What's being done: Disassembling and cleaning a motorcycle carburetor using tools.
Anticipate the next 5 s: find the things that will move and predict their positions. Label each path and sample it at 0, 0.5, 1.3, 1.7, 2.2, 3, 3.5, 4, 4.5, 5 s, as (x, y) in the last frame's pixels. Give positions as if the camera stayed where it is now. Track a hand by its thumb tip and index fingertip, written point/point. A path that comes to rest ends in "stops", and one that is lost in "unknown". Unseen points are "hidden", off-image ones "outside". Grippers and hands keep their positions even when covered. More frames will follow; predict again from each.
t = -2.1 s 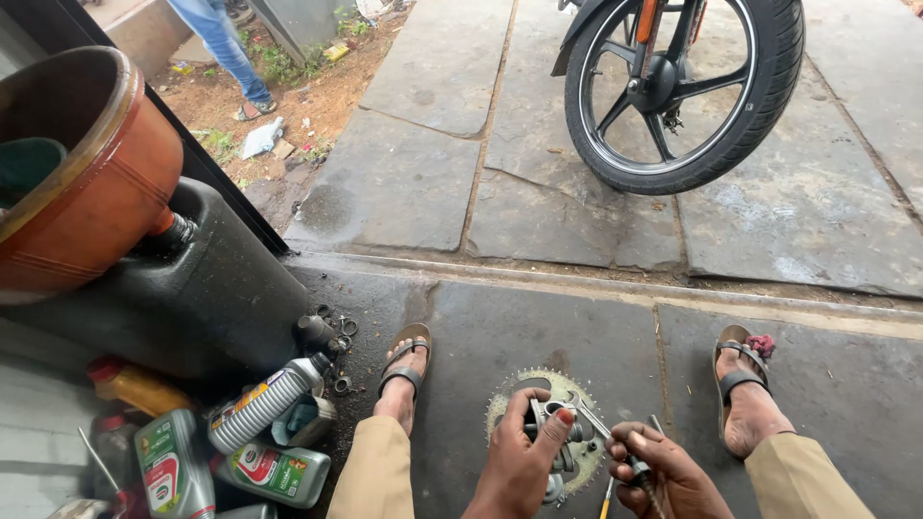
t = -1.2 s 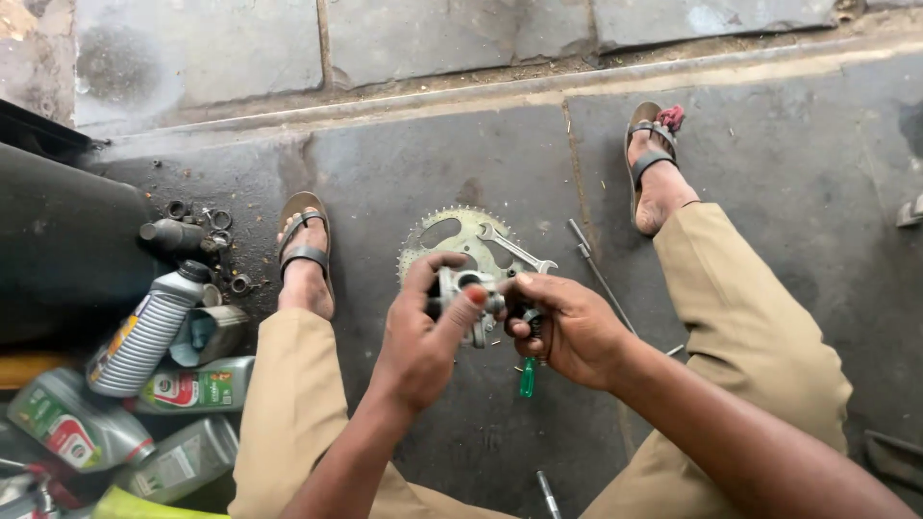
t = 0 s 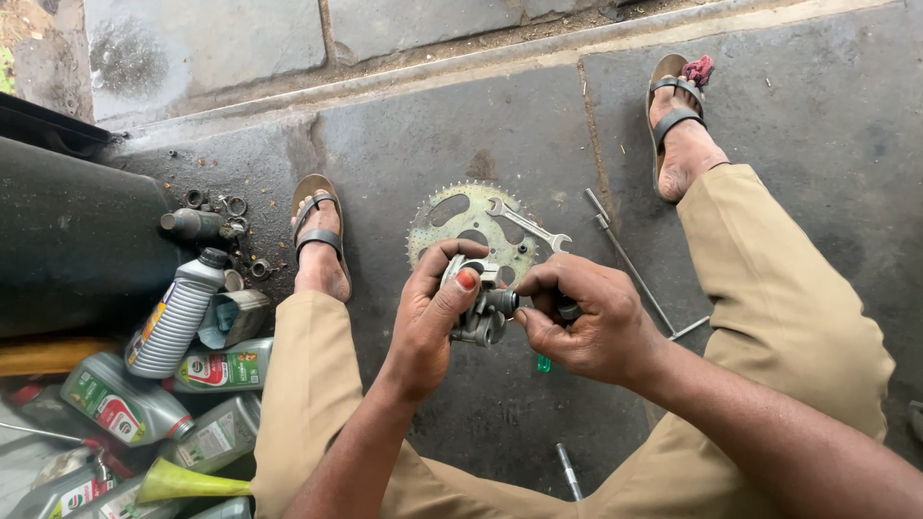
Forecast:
grey metal carburetor body: (477, 303) (479, 302) (481, 300) (463, 293) (457, 290) (434, 280) (398, 275) (369, 249) (356, 275) (370, 320)
metal throttle slide with needle: hidden hidden (512, 306) (536, 275) (530, 258) (514, 265) (506, 280) (529, 332) (526, 468) outside
black carburetor top cap: (567, 306) (569, 300) (557, 302) (561, 284) (565, 265) (566, 265) (566, 262) (590, 283) (566, 392) (554, 468)
left hand: (466, 273)/(480, 250) (471, 276)/(481, 255) (483, 279)/(486, 257) (451, 264)/(462, 249) (437, 260)/(453, 248) (406, 247)/(424, 239) (371, 236)/(389, 229) (332, 212)/(345, 209) (308, 243)/(330, 244) (306, 305)/(354, 299)
right hand: (522, 312)/(526, 292) (538, 313)/(534, 278) (541, 307)/(534, 289) (573, 273)/(564, 253) (570, 243)/(549, 239) (553, 222)/(538, 235) (554, 220)/(539, 232) (596, 246)/(567, 264) (553, 365)/(536, 374) (531, 448)/(519, 444)

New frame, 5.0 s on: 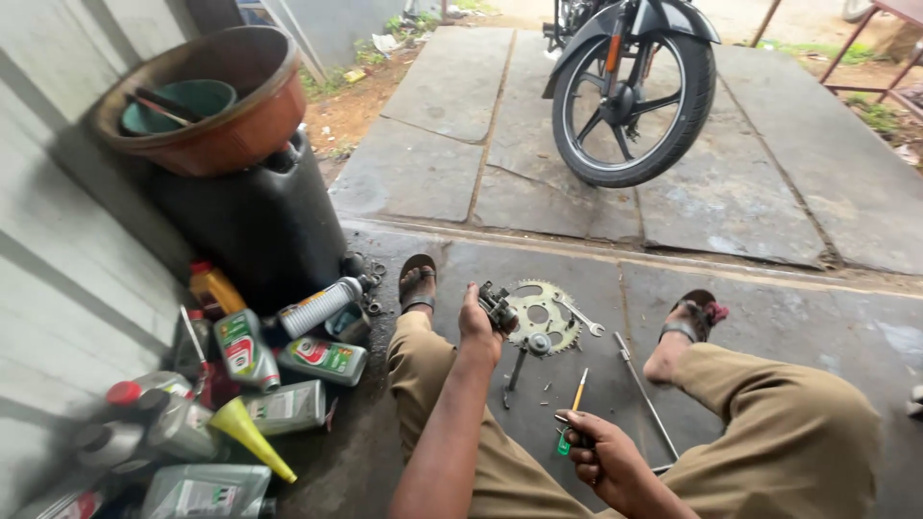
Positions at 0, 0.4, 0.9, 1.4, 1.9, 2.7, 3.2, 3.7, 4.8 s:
grey metal carburetor body: (496, 307) (484, 317) (526, 319) (489, 310) (486, 303) stops
metal throttle slide with needle: (562, 417) (567, 407) (595, 400) (579, 376) (529, 307) (504, 299) stops
black carburetor top cap: (583, 438) (588, 436) (614, 432) (592, 400) hidden hidden hidden (544, 303) (535, 306)
left hand: (470, 282)/(493, 292) (457, 300)/(486, 304) (491, 287)/(543, 280) (464, 290)/(496, 289) (459, 286)/(487, 286) stops
right hand: (572, 414)/(562, 417) (582, 408)/(563, 408) (611, 404)/(591, 405) (594, 378)/(577, 380) (523, 310)/(529, 307) (520, 322)/(524, 308) (533, 309)/(537, 308) (547, 304)/(547, 301) (549, 312)/(553, 302)

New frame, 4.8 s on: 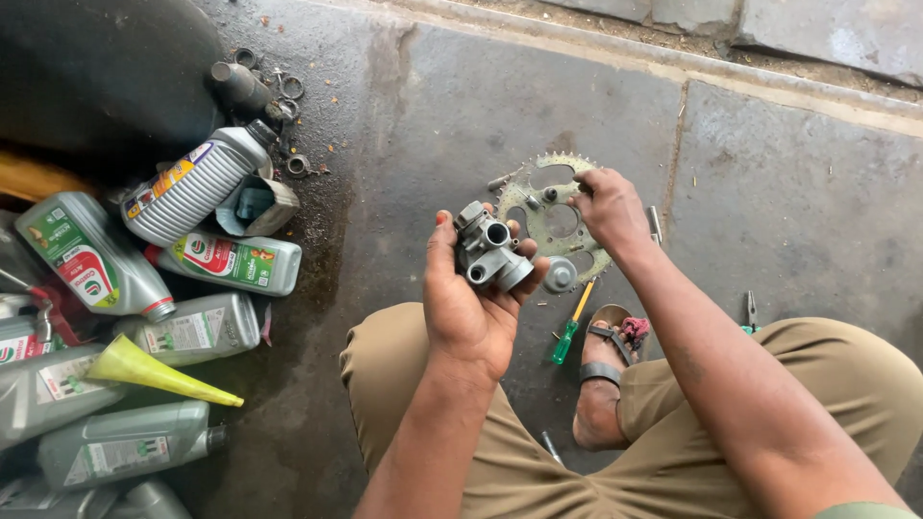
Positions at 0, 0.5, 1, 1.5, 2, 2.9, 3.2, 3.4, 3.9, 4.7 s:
grey metal carburetor body: (490, 249) (490, 245) (522, 246) (582, 266) (580, 265) (587, 255) (583, 257) (588, 265) (585, 264) (599, 268)
left hand: (438, 224)/(485, 212) (438, 218)/(488, 210) (475, 206)/(526, 211) (574, 231)/(590, 246) (574, 230)/(579, 242) (574, 229)/(596, 241) (565, 230)/(590, 237) (568, 235)/(602, 248) (551, 233)/(605, 250) (569, 242)/(605, 240)
right hand: (570, 195)/(577, 176) (576, 192)/(580, 182) (687, 221)/(675, 196) (620, 265)/(627, 260) (617, 263)/(617, 255) (622, 262)/(634, 249) (613, 263)/(630, 250) (611, 265)/(637, 262) (645, 283)/(652, 261) (633, 265)/(637, 257)

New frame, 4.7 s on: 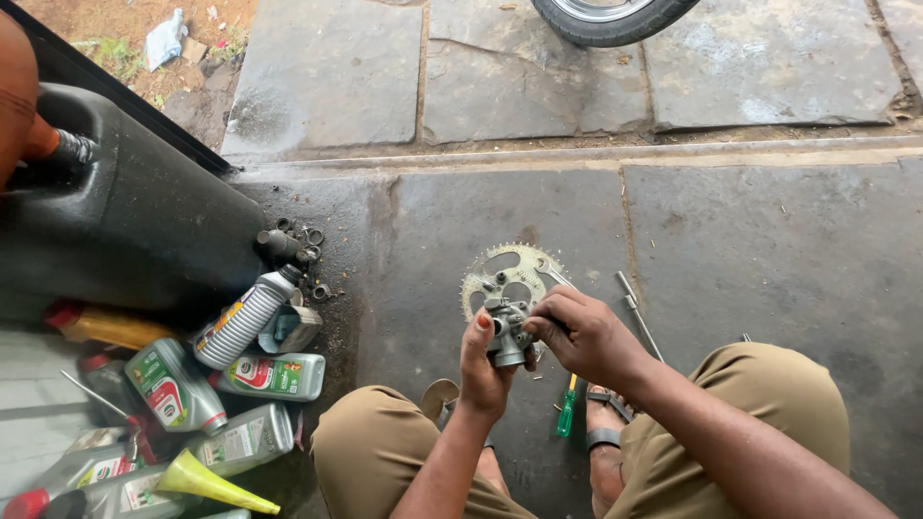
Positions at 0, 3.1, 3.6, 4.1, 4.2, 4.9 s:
right hand: (529, 327)/(534, 321) (525, 306)/(521, 294) (537, 321)/(532, 313) (530, 320)/(527, 311) (531, 321)/(528, 314) (545, 319)/(532, 316)

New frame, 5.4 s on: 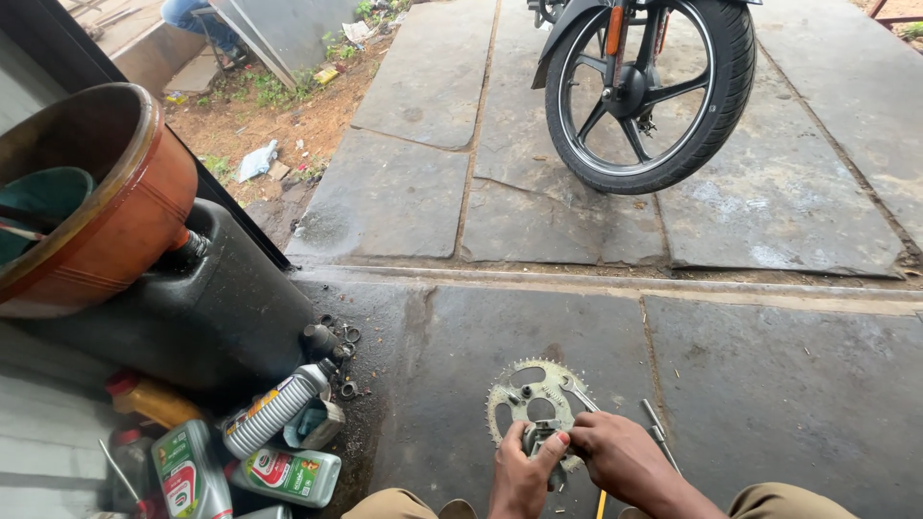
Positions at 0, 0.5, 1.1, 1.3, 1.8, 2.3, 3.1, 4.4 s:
grey metal carburetor body: (544, 451) (535, 458) (528, 440) (535, 443) (533, 445) (532, 444) (543, 442) (534, 451)
left hand: (562, 434)/(549, 440) (523, 419)/(534, 429) (538, 431)/(534, 412) (539, 432)/(533, 417) (529, 425)/(535, 419) (527, 426)/(530, 420) (548, 440)/(539, 415) (540, 444)/(528, 425)
right hand: (582, 449)/(571, 449) (562, 446)/(552, 432) (561, 439)/(554, 427) (560, 440)/(557, 433) (555, 436)/(559, 435) (552, 429)/(555, 433) (561, 424)/(566, 439) (557, 448)/(551, 441)

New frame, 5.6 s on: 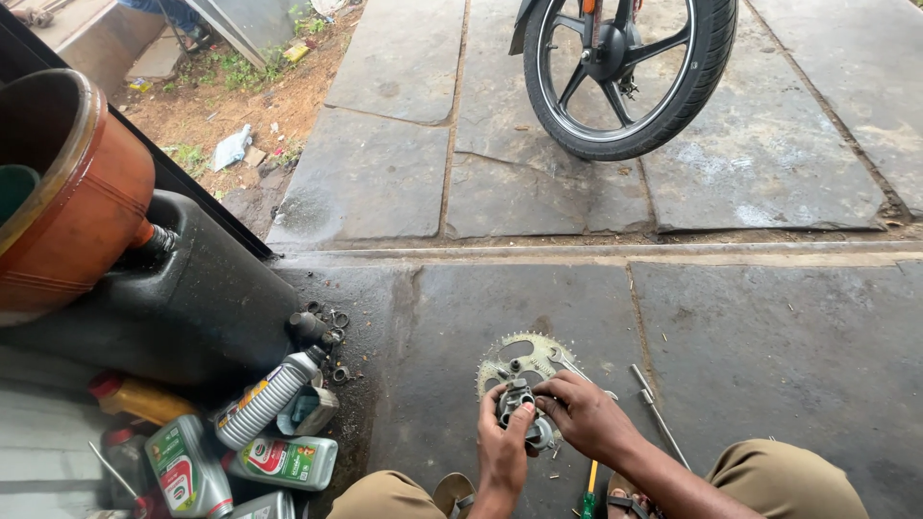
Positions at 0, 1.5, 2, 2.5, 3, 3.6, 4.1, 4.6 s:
left hand: (523, 403)/(512, 388) (528, 406)/(515, 387) (523, 404)/(519, 388) (535, 410)/(520, 388) (525, 407)/(519, 390) (533, 423)/(508, 390) (508, 409)/(501, 397) (517, 406)/(504, 392)
right hand: (540, 403)/(535, 390) (556, 413)/(545, 404) (557, 410)/(546, 401) (552, 411)/(551, 407) (555, 415)/(548, 409) (558, 422)/(557, 419) (560, 422)/(560, 421) (548, 410)/(550, 406)

